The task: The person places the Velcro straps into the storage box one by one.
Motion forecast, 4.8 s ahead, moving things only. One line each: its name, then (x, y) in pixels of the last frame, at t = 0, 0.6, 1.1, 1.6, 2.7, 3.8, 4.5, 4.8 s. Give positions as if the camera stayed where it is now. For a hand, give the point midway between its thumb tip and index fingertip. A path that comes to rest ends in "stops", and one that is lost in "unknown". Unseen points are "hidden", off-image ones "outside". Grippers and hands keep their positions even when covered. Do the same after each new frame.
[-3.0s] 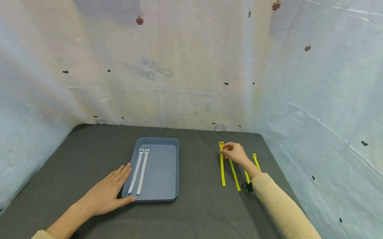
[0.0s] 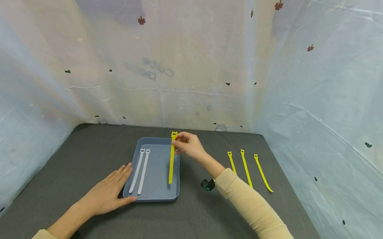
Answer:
yellow Velcro strap: (172, 158) (160, 164) (154, 168) (151, 169) stops
right hand: (169, 142) (158, 150) (152, 153) (150, 153) (149, 158) (149, 156) stops

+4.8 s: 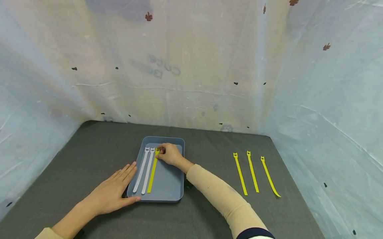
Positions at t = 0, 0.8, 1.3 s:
right hand: (153, 153) (161, 148) (176, 146)

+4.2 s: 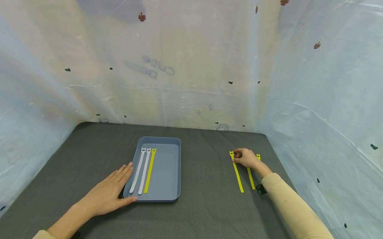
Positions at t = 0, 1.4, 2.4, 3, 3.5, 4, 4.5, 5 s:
yellow Velcro strap: (237, 172) (237, 172) (238, 171) (233, 165) (221, 157) (206, 150) (190, 151) (173, 158)
right hand: (231, 157) (230, 160) (232, 156) (229, 150) (220, 142) (209, 136) (193, 136) (175, 143)

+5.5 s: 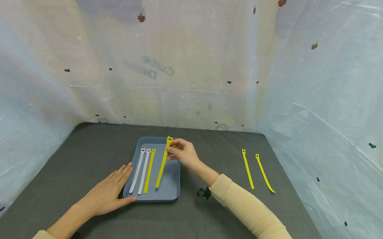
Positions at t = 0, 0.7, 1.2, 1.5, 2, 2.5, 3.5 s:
yellow Velcro strap: (163, 163) (158, 167) (156, 168) stops
right hand: (164, 148) (157, 152) (155, 154) (155, 153) (153, 156) (154, 156) (155, 152)

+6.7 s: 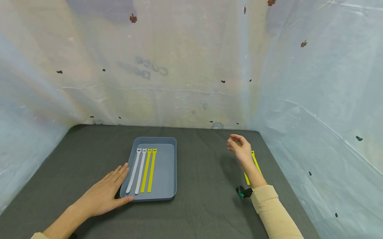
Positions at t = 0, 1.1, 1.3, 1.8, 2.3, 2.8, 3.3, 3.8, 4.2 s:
yellow Velcro strap: (246, 176) (246, 176) (246, 176) (243, 164) stops
right hand: (227, 138) (240, 149) (239, 150) (238, 152) (239, 154) (238, 156) (239, 155) (239, 153) (240, 152)

